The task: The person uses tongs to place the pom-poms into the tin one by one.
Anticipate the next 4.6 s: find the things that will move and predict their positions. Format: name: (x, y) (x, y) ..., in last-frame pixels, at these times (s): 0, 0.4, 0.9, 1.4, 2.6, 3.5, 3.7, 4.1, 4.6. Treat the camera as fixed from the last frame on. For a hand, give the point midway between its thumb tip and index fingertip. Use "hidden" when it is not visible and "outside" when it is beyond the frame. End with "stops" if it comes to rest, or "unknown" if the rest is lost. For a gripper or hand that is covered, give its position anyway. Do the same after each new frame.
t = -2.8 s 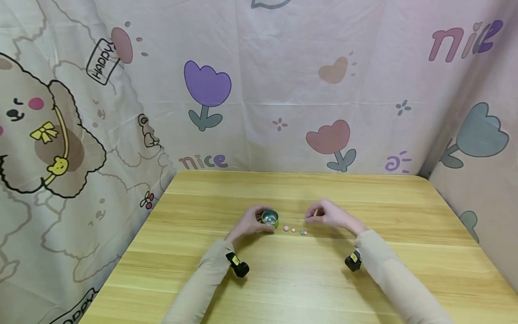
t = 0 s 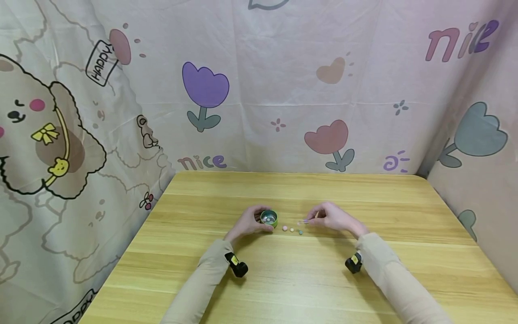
small thin tongs: (309, 220) (303, 217) (292, 214) (284, 212) (300, 218) (311, 224) (312, 225) stops
small pale lilac pom-pom: (299, 222) (293, 219) (282, 216) (274, 216) hidden hidden hidden hidden hidden
right hand: (304, 225) (298, 221) (288, 218) (280, 216) (297, 222) (306, 228) (306, 229) (307, 231) (308, 233)

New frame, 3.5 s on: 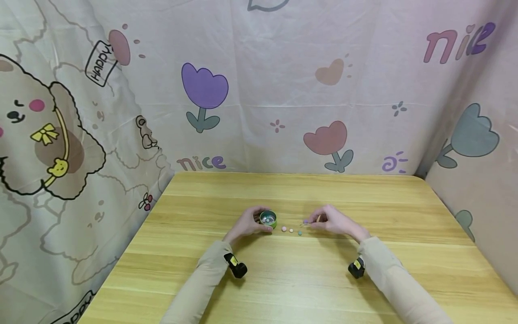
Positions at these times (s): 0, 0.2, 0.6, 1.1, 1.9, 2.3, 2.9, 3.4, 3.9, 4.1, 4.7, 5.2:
small thin tongs: (310, 224) (311, 225) (311, 227) (312, 229) (311, 229) (311, 229) (311, 229) (310, 228) (307, 226) (304, 224) (295, 218) (286, 214)
green pom-pom: (299, 233) (299, 233) (299, 233) (299, 233) (299, 233) (299, 233) (300, 233) (299, 232) (296, 228) (294, 226) (286, 222) (276, 218)
right hand: (305, 229) (306, 229) (306, 231) (307, 233) (306, 234) (306, 234) (306, 234) (304, 232) (301, 229) (299, 228) (290, 223) (281, 218)

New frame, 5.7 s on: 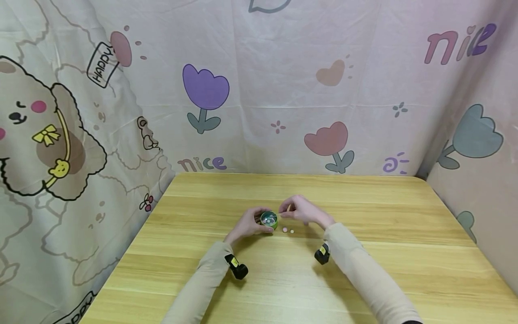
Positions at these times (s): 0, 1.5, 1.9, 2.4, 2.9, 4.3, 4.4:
small thin tongs: (281, 214) (302, 218) (313, 219) stops
right hand: (275, 217) (300, 223) (309, 223) (314, 223) stops

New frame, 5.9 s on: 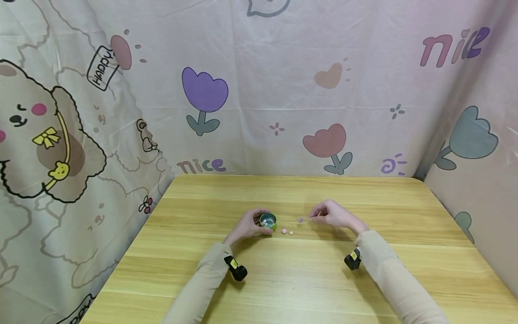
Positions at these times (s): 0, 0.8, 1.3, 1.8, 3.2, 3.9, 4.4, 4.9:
small thin tongs: (311, 218) (298, 215) (289, 215) (284, 214) (301, 223) (301, 229) stops
purple pom-pom: (300, 220) (288, 218) (279, 217) (274, 217) (271, 222) stops
right hand: (308, 222) (295, 218) (286, 218) (281, 217) (297, 227) (300, 233) stops

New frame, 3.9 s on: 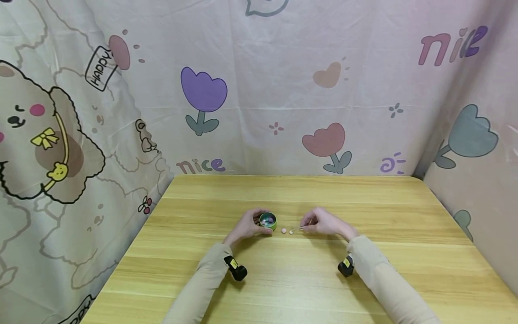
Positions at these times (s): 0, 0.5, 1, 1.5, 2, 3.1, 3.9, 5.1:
small thin tongs: (301, 229) (301, 229) (301, 229) (301, 228) (300, 227) (294, 221) (284, 218) (294, 226)
small cream pom-pom: (291, 232) (291, 232) (291, 232) (291, 231) (290, 230) (284, 223) (273, 219) hidden
right hand: (299, 232) (299, 233) (299, 234) (299, 233) (298, 232) (291, 225) (280, 221) (292, 230)

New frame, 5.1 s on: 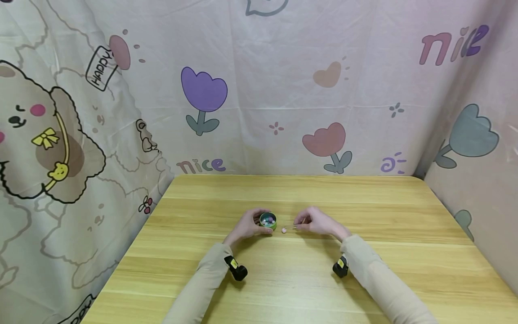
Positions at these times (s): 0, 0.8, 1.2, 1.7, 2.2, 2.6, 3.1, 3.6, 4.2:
small thin tongs: (295, 226) (294, 227) (294, 227) (294, 227) (294, 226) (293, 225) (290, 222) (287, 219) (307, 234)
pink pom-pom: (284, 230) (284, 230) (284, 230) (284, 231) (284, 230) (282, 228) (279, 224) (298, 246) (298, 246)
right hand: (292, 230) (292, 231) (291, 232) (291, 232) (292, 231) (290, 229) (287, 225) (283, 222) (304, 236)

